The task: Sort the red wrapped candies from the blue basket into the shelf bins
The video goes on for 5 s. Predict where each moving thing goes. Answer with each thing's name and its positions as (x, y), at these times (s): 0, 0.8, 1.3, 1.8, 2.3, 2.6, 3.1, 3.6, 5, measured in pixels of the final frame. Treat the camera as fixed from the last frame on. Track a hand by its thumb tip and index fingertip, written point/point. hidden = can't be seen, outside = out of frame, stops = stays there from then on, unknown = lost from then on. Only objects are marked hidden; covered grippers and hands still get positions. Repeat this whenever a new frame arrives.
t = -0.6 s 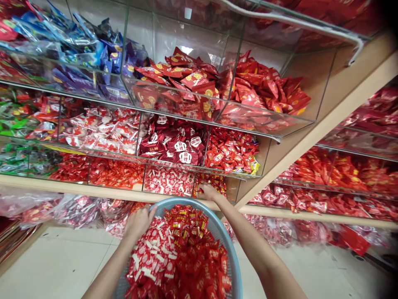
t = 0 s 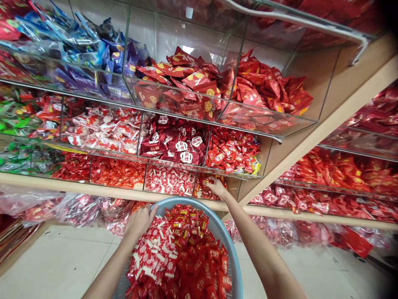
right hand: (204, 183)/(204, 180) (207, 186)/(206, 184) (195, 196)/(196, 192) (205, 193)/(208, 193) (184, 217)/(183, 213) (188, 215)/(193, 211) (196, 211)/(199, 207) (192, 207)/(198, 207) (209, 221)/(208, 216)

